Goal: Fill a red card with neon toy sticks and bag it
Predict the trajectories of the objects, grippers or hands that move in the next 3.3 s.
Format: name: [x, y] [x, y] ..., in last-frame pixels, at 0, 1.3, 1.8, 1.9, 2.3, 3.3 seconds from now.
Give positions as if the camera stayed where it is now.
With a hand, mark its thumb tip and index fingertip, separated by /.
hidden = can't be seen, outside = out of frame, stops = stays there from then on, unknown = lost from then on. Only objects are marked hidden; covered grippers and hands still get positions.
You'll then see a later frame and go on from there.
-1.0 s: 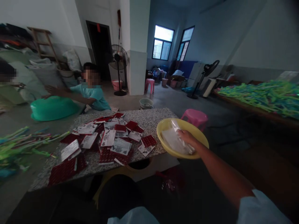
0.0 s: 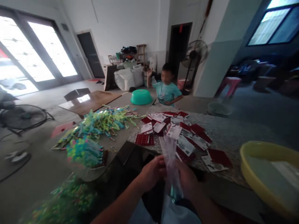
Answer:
clear plastic bag: [170, 162] [138, 173] [134, 178] [133, 180] [140, 185] [116, 192]
left hand: [159, 154]/[171, 156] [115, 167]/[116, 172] [110, 170]/[111, 171] [110, 173]/[111, 174] [119, 172]/[117, 165] [100, 189]/[103, 192]
right hand: [172, 159]/[165, 162] [163, 160]/[162, 161] [159, 167]/[159, 171] [161, 168]/[161, 173] [156, 165]/[161, 176] [122, 182]/[132, 190]

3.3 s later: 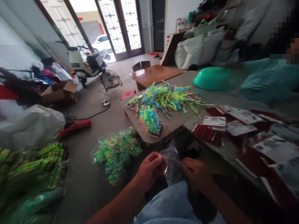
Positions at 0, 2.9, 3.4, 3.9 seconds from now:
clear plastic bag: [171, 167] [245, 207] outside hidden
right hand: [178, 162]/[184, 175] [253, 217]/[237, 213] outside unknown

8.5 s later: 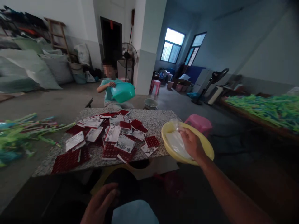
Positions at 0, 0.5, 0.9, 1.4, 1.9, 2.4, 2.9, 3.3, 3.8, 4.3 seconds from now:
clear plastic bag: [178, 135] [125, 188] [108, 190] [93, 213] outside outside outside outside outside outside
left hand: [114, 191]/[117, 188] [113, 186]/[115, 165] [74, 202]/[81, 203] outside outside outside outside outside outside outside
right hand: [181, 132]/[178, 130] [126, 169]/[120, 176] [133, 160]/[133, 160] [122, 175]/[127, 172] [115, 177]/[120, 166] [117, 184]/[119, 179] [110, 187]/[112, 190] [95, 195]/[109, 200] outside [44, 216]/[56, 216]

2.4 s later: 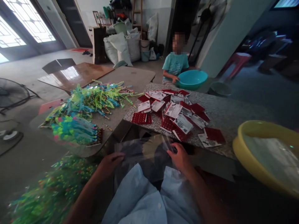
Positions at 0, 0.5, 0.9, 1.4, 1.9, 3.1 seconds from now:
clear plastic bag: [143, 161] [141, 161] [143, 158] [132, 157] [117, 158] [87, 177]
left hand: [124, 157]/[125, 156] [120, 151]/[120, 151] [128, 151]/[125, 148] [134, 151]/[133, 155] [114, 185]/[114, 181] [92, 194]/[86, 207]
right hand: [169, 150]/[170, 147] [166, 149]/[166, 151] [157, 148]/[164, 156] [139, 153]/[144, 162] [131, 140]/[135, 145] [89, 170]/[89, 166]

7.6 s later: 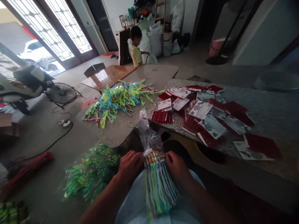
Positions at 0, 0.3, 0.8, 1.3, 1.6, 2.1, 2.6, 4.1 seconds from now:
clear plastic bag: [149, 134] [153, 139] [156, 140] [150, 140] [148, 140] [146, 149] [142, 172] [134, 164]
red card filled with neon toy sticks: [158, 182] [160, 179] [162, 181] [161, 182] [158, 179] [158, 185] [144, 189] [133, 158]
left hand: [142, 158]/[143, 156] [140, 158]/[143, 158] [144, 166]/[145, 169] [142, 173]/[142, 177] [141, 166]/[139, 169] [138, 178]/[136, 181] [131, 189]/[131, 190] [120, 164]/[118, 161]
right hand: [166, 156]/[164, 159] [168, 157]/[167, 160] [173, 157]/[171, 160] [168, 160]/[167, 158] [164, 157]/[164, 160] [165, 161]/[165, 164] [157, 170]/[156, 168] [156, 149]/[158, 150]

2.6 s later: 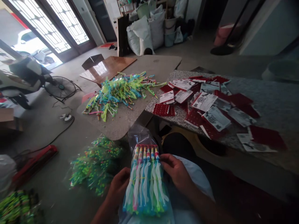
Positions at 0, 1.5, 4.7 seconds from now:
clear plastic bag: [144, 163] [137, 156] hidden
red card filled with neon toy sticks: [146, 179] [136, 150] hidden
left hand: [134, 179]/[133, 180] [123, 156]/[120, 153] unknown
right hand: [160, 162]/[158, 159] [160, 141]/[160, 142] [153, 153]/[156, 153]

